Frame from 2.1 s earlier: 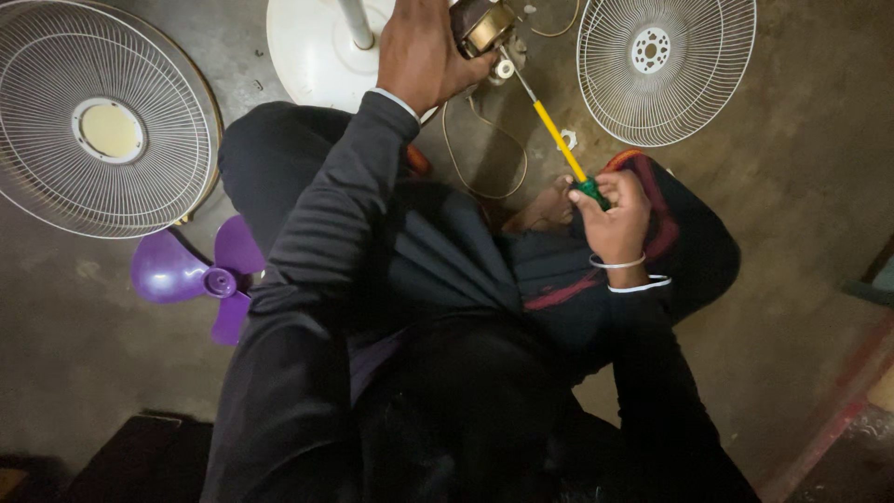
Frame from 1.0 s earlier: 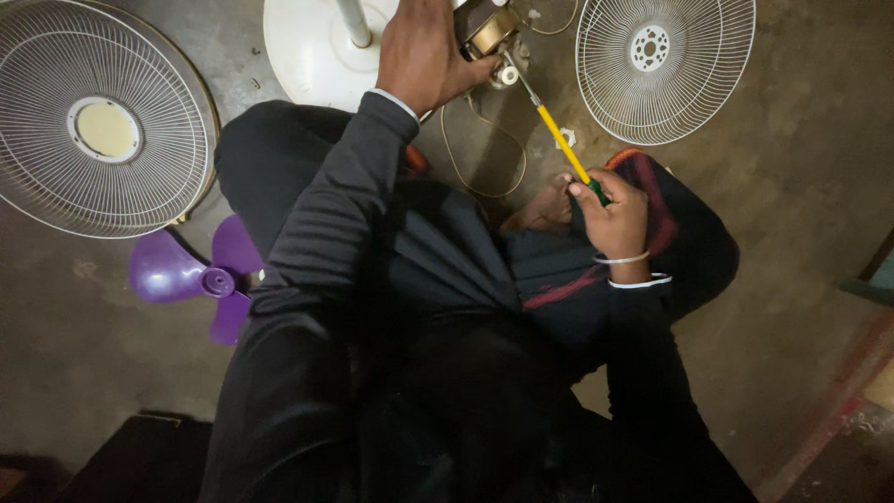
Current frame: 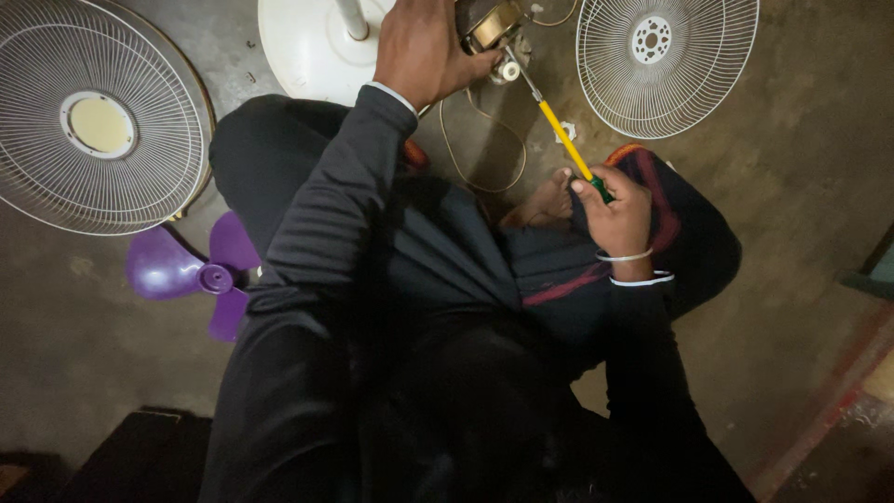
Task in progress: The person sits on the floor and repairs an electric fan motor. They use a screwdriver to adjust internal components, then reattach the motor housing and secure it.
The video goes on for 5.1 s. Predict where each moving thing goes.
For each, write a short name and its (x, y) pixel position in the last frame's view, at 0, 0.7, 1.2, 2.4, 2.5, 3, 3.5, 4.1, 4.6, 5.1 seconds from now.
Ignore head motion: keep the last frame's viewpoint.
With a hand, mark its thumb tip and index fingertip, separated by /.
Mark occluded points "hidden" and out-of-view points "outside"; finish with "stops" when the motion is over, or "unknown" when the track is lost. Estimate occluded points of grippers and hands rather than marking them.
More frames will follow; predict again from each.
left hand: (492, 54)/outside (492, 51)/(455, 6) (491, 52)/(460, 8) (493, 55)/(464, 21) (496, 56)/(467, 23) (494, 54)/(463, 23) (493, 57)/(462, 21) (491, 57)/(459, 22) stops
right hand: (573, 181)/(586, 171) (572, 181)/(587, 170) (573, 180)/(589, 170) (583, 185)/(592, 175) (582, 183)/(592, 175) (584, 182)/(595, 175) (582, 183)/(593, 173) (592, 186)/(596, 168) stops

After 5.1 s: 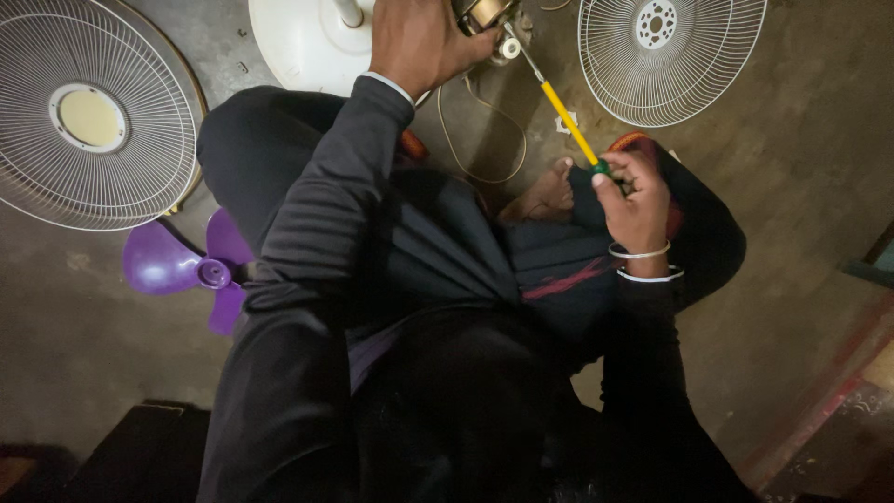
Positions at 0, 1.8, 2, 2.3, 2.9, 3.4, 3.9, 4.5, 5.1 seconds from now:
yellow screwdriver with green handle: (564, 115) (558, 114) (560, 115) (564, 115) (564, 117) (565, 117) (559, 117) (558, 117) (617, 106)

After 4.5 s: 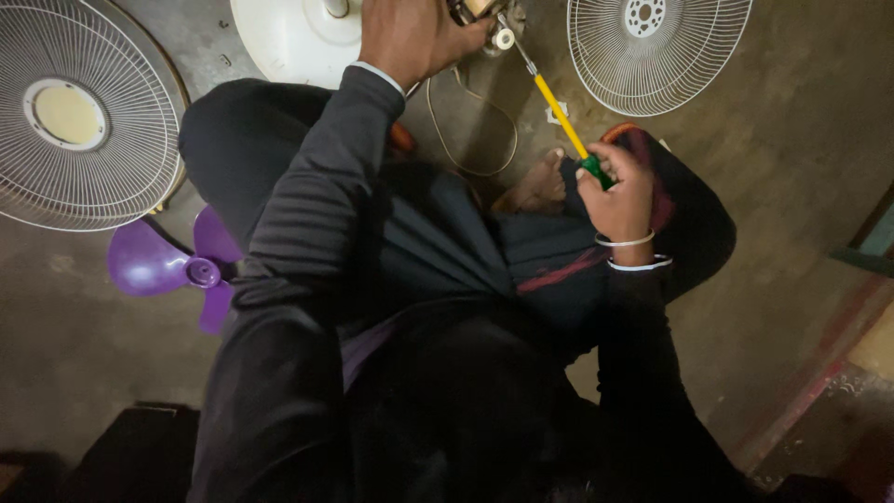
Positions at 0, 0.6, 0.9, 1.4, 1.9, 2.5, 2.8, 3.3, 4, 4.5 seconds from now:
yellow screwdriver with green handle: (556, 108) (615, 96) (610, 32) (524, 12) (548, 14) (541, 7) outside outside outside outside
fan motor assembly with white neck: (475, 8) (486, 3) (487, 10) (485, 16) (490, 17) (492, 18) (495, 12) (512, 15) (529, 16) (541, 6)
left hand: (485, 23)/(451, 2) (495, 28)/outside (498, 38)/outside (495, 54)/outside (493, 51)/outside (488, 53)/outside (488, 56)/outside (515, 58)/outside (537, 54)/outside (540, 53)/outside
right hand: (579, 171)/(591, 148) (587, 156)/(595, 151) (550, 82)/(551, 76) (501, 45)/(515, 36) (504, 47)/(513, 45) (503, 49)/(510, 45) (501, 51)/(507, 50) (515, 49)/(521, 49) (525, 45)/(529, 47) (540, 44)/(551, 48)

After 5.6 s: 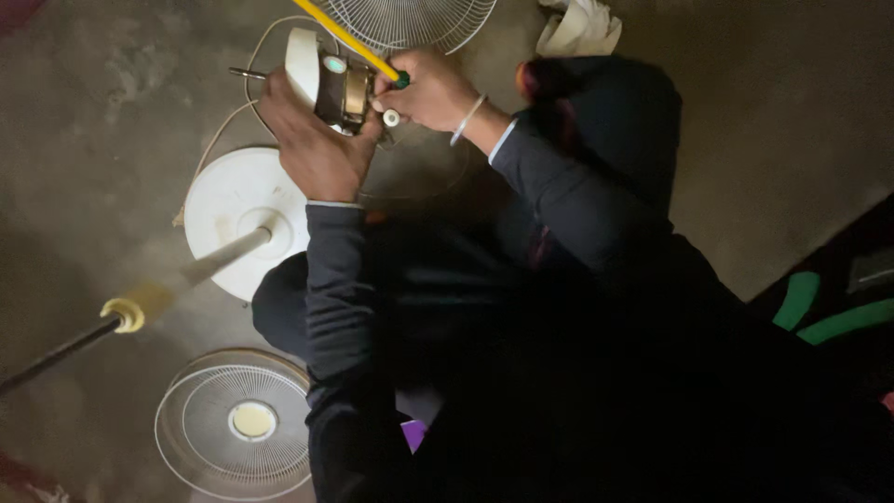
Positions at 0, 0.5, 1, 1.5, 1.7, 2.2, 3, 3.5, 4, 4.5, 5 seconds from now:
yellow screwdriver with green handle: (332, 27) (354, 36) (356, 38) (358, 38) (356, 40) (356, 40) (353, 45) (355, 46) (363, 41) (371, 41) (379, 31)
fan motor assembly with white neck: (342, 92) (358, 89) (361, 90) (362, 89) (361, 89) (362, 88) (358, 86) (357, 86) (362, 88) stops
left hand: (376, 106)/(277, 67) (385, 114)/(296, 56) (390, 116)/(302, 60) (390, 112)/(302, 59) (388, 117)/(303, 58) (386, 112)/(302, 57) (387, 104)/(297, 54) (385, 106)/(297, 57) stops
right hand: (375, 101)/(382, 98) (387, 103)/(392, 104) (389, 106)/(394, 101) (389, 105)/(394, 102) (390, 106)/(396, 104) (391, 105)/(397, 101) (392, 99)/(395, 99) (392, 98)/(394, 98) (395, 101)/(401, 97) (406, 92)/(408, 87) (408, 89)/(411, 86)

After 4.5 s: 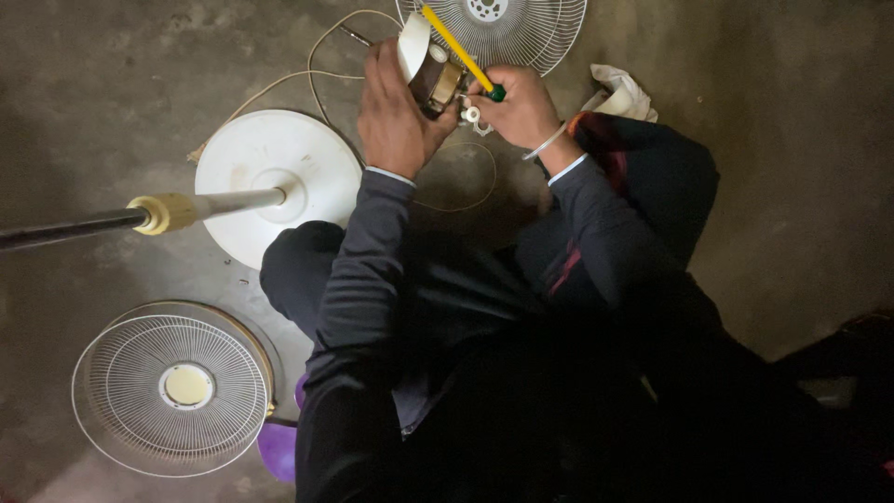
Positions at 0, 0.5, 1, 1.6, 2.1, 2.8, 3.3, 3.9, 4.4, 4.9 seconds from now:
yellow screwdriver with green handle: (453, 43) (463, 36) (465, 31) (468, 35) (466, 36) (501, 20) (510, 15) stops
left hand: (451, 104)/(387, 36) (454, 106)/(389, 40) (455, 105)/(390, 39) (456, 106)/(390, 37) (458, 102)/(391, 35) (454, 113)/(390, 39) (452, 126)/(398, 43) (455, 118)/(377, 44) (453, 103)/(374, 45) (446, 99)/(365, 37)
right hand: (469, 100)/(472, 95) (472, 97)/(475, 95) (474, 97)/(475, 93) (471, 97)/(475, 94) (471, 98)/(473, 95) (484, 69)/(486, 68) (487, 61)/(489, 63) (481, 58)/(485, 60) (479, 66)/(486, 68) (473, 68)/(480, 68)

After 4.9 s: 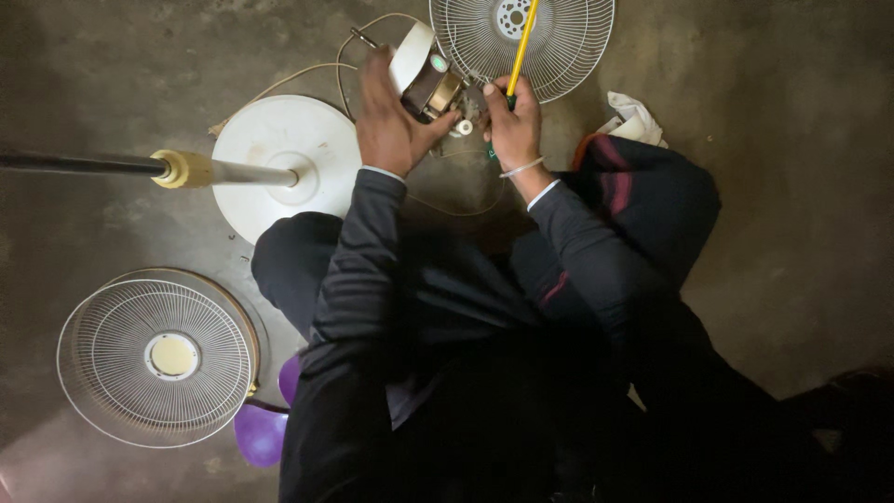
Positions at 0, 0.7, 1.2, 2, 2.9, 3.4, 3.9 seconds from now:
yellow screwdriver with green handle: (524, 43) (482, 95) (440, 160) outside (762, 52) stops
fan motor assembly with white neck: (433, 88) (401, 92) (418, 99) (392, 49) (386, 74) stops
left hand: (455, 113)/(385, 42) (427, 110)/(356, 58) (444, 118)/(373, 68) (385, 94)/(323, 48) (356, 150)/(319, 44) (362, 150)/(329, 39) (356, 146)/(327, 39)
right hand: (486, 88)/(492, 89) (463, 118)/(460, 116) (445, 123)/(432, 129) (601, 18)/(587, 21) (703, 74)/(708, 36) (701, 75)/(706, 37) (697, 73)/(694, 42)

